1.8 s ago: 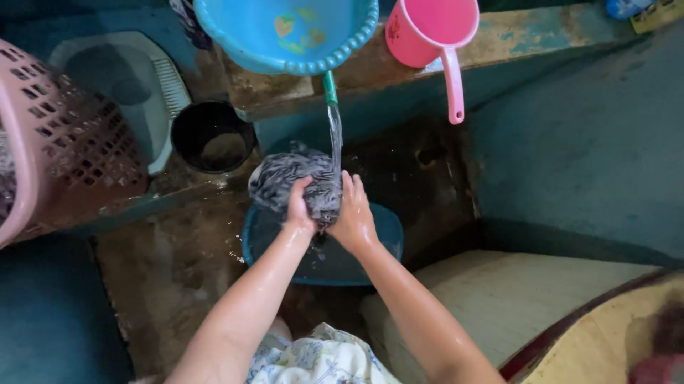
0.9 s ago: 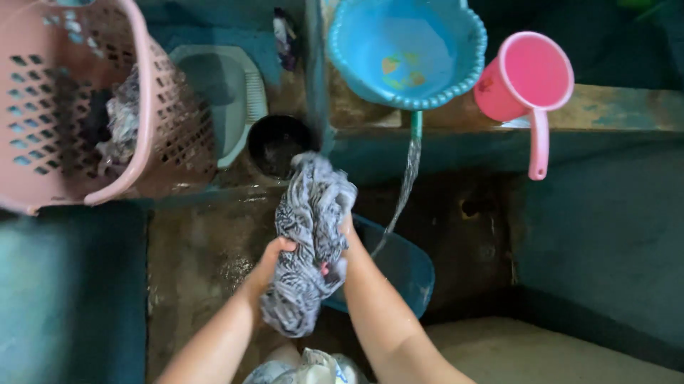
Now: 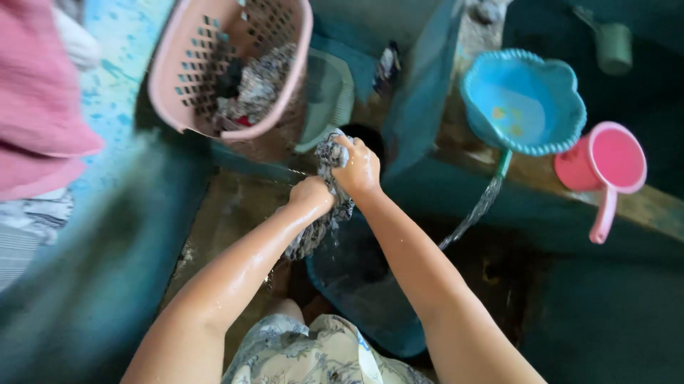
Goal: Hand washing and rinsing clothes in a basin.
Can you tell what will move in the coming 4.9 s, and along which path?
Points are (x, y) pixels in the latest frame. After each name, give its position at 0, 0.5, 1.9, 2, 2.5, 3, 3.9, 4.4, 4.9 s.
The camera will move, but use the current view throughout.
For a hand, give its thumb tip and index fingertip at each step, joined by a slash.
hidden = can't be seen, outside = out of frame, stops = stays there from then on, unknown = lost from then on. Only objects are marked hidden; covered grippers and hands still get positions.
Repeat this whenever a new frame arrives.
grey and white striped garment: (329, 192) (197, 39) hidden hidden (263, 109) stops
black garment with pale trim: hidden hidden (372, 245) (369, 248) (355, 245) (426, 231) (404, 242) (406, 211) (416, 230)
left hand: (335, 183)/(327, 187) (226, 70)/(194, 36) (281, 233)/(281, 227) (305, 237)/(306, 232) (346, 258)/(355, 233) (387, 215)/(393, 207) (413, 221)/(411, 226) (398, 224)/(397, 217) (401, 204)/(398, 195)
right hand: (335, 166)/(334, 139) (204, 45)/outside (353, 251)/(376, 254) (351, 253)/(365, 254) (374, 241)/(380, 236) (461, 248)/(474, 239) (420, 250)/(423, 244) (419, 210)/(423, 214) (461, 237)/(451, 243)

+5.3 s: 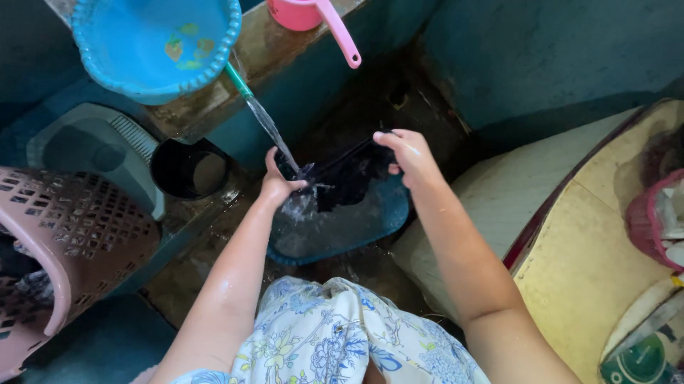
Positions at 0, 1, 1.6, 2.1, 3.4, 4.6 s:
black garment with pale trim: (342, 174) (349, 174) (304, 186) (323, 172) (335, 177) (349, 192)
left hand: (306, 184)/(276, 152) (280, 176)/(274, 173) (303, 163)/(292, 154) (304, 166)/(305, 168) (307, 163)/(302, 170) (329, 181)/(330, 174)
right hand: (378, 138)/(382, 144) (429, 145)/(423, 139) (313, 178)/(311, 171) (329, 143)/(325, 147) (359, 162)/(358, 158) (371, 178)/(370, 176)

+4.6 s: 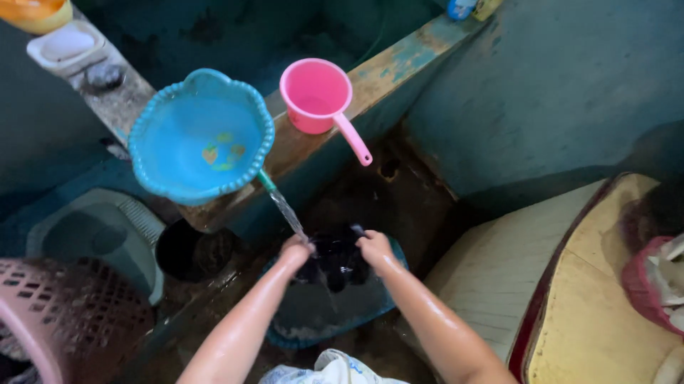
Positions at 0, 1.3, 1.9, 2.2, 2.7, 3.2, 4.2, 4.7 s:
black garment with pale trim: (336, 259) (298, 278) (303, 254) (288, 258) (282, 245) (292, 244) (309, 243) (348, 222)
left hand: (314, 248)/(315, 242) (288, 262)/(291, 250) (299, 255)/(300, 250) (267, 246)/(291, 248) (292, 248)/(288, 235) (283, 230)/(281, 226) (304, 231)/(301, 239) (307, 217)/(312, 217)
right hand: (356, 244)/(355, 242) (285, 226)/(298, 231) (304, 222)/(324, 227) (288, 246)/(297, 234) (270, 230)/(282, 215) (288, 230)/(291, 221) (315, 227)/(318, 224) (392, 205)/(393, 205)

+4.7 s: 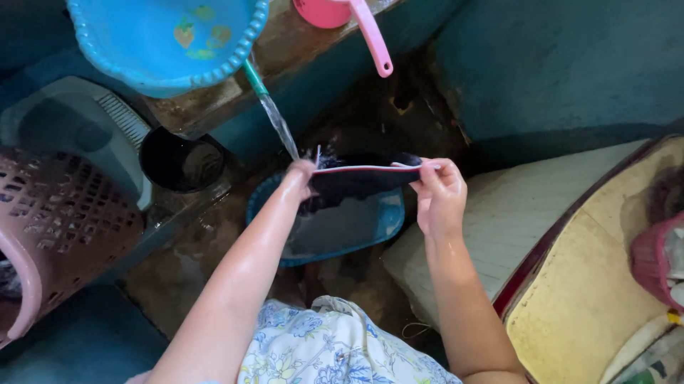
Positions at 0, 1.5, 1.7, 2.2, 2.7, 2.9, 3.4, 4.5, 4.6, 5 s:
black garment with pale trim: (361, 178) (300, 188) (301, 173) (281, 176) (304, 194) (281, 176) (308, 196) (282, 174) (280, 178) (314, 143)
left hand: (317, 165)/(323, 166) (283, 165)/(290, 162) (270, 178)/(296, 173) (283, 173)/(303, 173) (277, 178)/(300, 175) (274, 163)/(296, 164) (299, 189)/(299, 172) (288, 190)/(287, 172) (289, 195)/(280, 181) (296, 176)/(279, 157)
right hand: (417, 169)/(419, 168) (295, 149)/(294, 157) (299, 159)/(309, 141) (269, 161)/(282, 165) (295, 165)/(304, 154) (269, 186)/(283, 169) (305, 144)/(306, 160) (263, 159)/(271, 129) (263, 166)/(272, 144) (327, 138)/(344, 100)

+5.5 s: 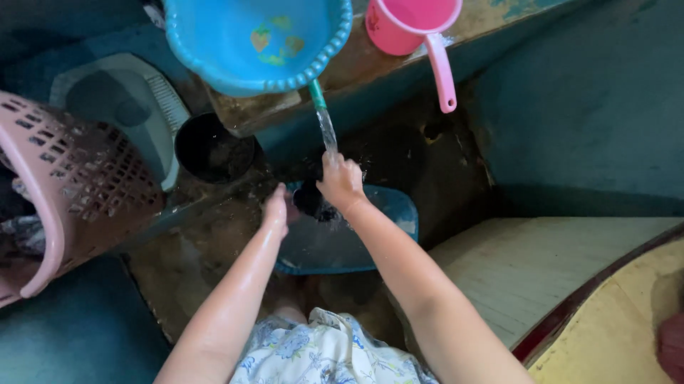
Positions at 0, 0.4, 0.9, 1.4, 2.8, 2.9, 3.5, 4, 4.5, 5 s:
black garment with pale trim: (314, 199) (315, 194) (304, 185) (311, 203) (309, 177) (315, 178) (296, 179) (313, 183) (245, 204) (239, 257)
left hand: (286, 181)/(296, 189) (284, 176)/(322, 168) (295, 167)/(314, 164) (308, 189)/(329, 197) (278, 184)/(309, 194) (291, 177)/(327, 179) (255, 177)/(296, 155) (287, 167)/(313, 161) (199, 194)/(244, 183) (241, 226)/(251, 215)
right hand: (319, 181)/(327, 155) (324, 186)/(339, 173) (324, 195)/(326, 164) (345, 191)/(326, 198) (320, 193)/(313, 160) (329, 201)/(325, 173) (312, 201)/(325, 176) (328, 221)/(339, 159) (285, 243)/(257, 223) (212, 190)/(212, 186)

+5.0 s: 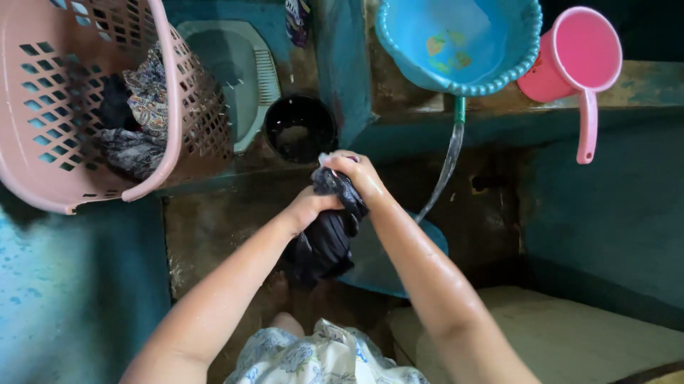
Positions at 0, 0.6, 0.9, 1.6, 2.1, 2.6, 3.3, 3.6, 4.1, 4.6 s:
black garment with pale trim: (326, 226) (352, 217) (363, 201) (381, 193) (394, 197) (363, 175) (371, 205) (373, 194) (373, 177) (380, 200)
left hand: (340, 200)/(346, 195) (356, 217)/(350, 192) (342, 215)/(328, 201) (377, 181)/(377, 170) (392, 172)/(399, 167) (362, 179)/(376, 182) (349, 171)/(368, 185) (377, 190)/(362, 185) (357, 179)/(361, 202) (367, 170)/(385, 180)
right hand: (331, 161)/(326, 159) (366, 189)/(370, 183) (403, 148)/(405, 155) (411, 166)/(409, 160) (396, 194)/(415, 153) (367, 182)/(374, 176) (387, 209)/(387, 179) (378, 220)/(401, 185) (386, 165)/(391, 150) (392, 203)/(414, 186)

